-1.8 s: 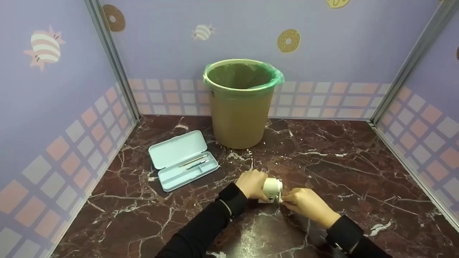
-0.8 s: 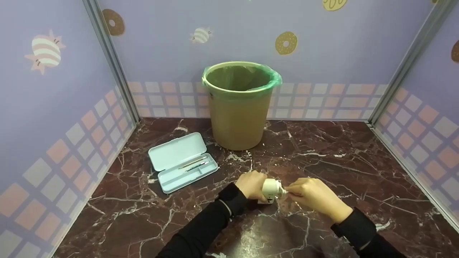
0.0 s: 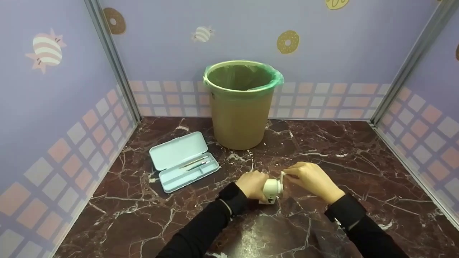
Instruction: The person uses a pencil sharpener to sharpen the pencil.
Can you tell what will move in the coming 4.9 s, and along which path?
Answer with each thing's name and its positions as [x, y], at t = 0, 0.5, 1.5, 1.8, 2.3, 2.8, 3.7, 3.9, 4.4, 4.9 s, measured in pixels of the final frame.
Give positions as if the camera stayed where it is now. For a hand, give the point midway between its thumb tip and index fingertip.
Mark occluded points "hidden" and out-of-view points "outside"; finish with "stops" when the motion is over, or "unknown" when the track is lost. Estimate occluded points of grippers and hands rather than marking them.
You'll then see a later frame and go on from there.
right hand: [282, 172] [279, 175] [281, 200] [285, 204] [285, 195] [284, 178] [279, 173] [279, 178] [282, 195] [284, 203]

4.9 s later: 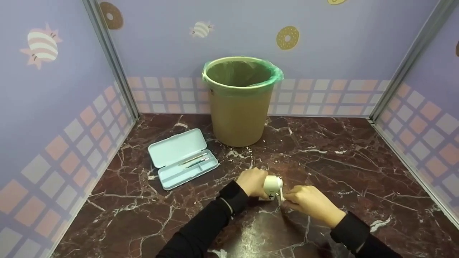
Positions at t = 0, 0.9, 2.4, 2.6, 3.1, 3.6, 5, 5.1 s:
right hand: [284, 200] [283, 172] [281, 191] [282, 194] [284, 199] [285, 195] [279, 171] [279, 174]

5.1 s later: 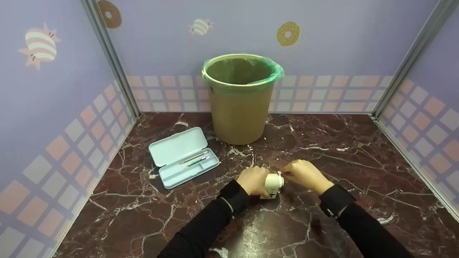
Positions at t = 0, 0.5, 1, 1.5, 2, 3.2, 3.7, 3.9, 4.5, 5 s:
cream hand-crank pencil sharpener: [272, 185] [272, 185] [272, 185] [272, 185] [280, 182] stops
left hand: [264, 185] [264, 186] [264, 185] [264, 186] [272, 182] [271, 174] [263, 175] stops
right hand: [280, 172] [284, 186] [281, 191] [280, 189] [286, 176] stops

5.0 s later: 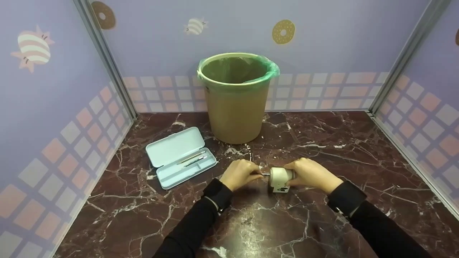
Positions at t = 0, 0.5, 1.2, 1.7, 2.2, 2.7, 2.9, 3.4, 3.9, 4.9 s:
dark pencil: [265, 174] [264, 174] [264, 174] [264, 175] [264, 175] [264, 175] [264, 175] [262, 175] [243, 175] [262, 161]
left hand: [259, 174] [257, 174] [256, 174] [256, 174] [255, 174] [254, 174] [254, 174] [253, 175] [234, 175] [253, 167]

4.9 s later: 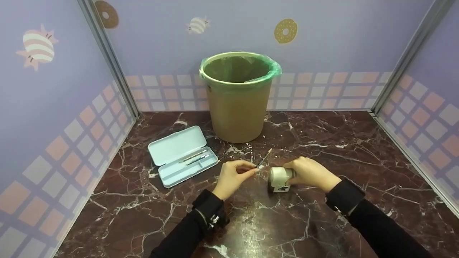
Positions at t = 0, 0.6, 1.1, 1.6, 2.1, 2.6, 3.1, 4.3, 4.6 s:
dark pencil: [263, 161] [266, 155] [265, 154] [266, 156] [266, 156] [257, 165] [256, 165] [231, 161] [221, 157]
left hand: [254, 166] [261, 163] [261, 161] [262, 162] [258, 162] [255, 162] [251, 164] [170, 169] [167, 173]
right hand: [285, 177] [283, 174] [275, 159] [262, 156] [263, 157] [261, 163] [260, 163] [234, 159] [227, 156]

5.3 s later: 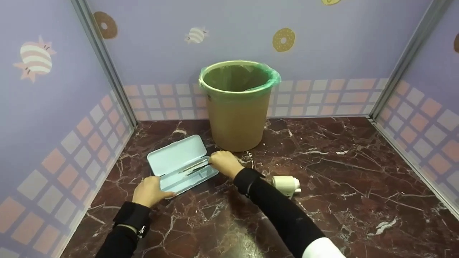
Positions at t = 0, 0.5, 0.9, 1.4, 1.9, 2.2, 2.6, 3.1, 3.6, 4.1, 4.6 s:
left hand: [166, 190] [166, 190] [166, 190] [166, 190] [166, 189] [166, 190] [166, 189] [166, 189] [167, 191] [194, 177] [238, 178]
right hand: [210, 161] [205, 158] [204, 159] [203, 158] [205, 158] [205, 159] [205, 159] [206, 159] [211, 161] [224, 160] [256, 164]

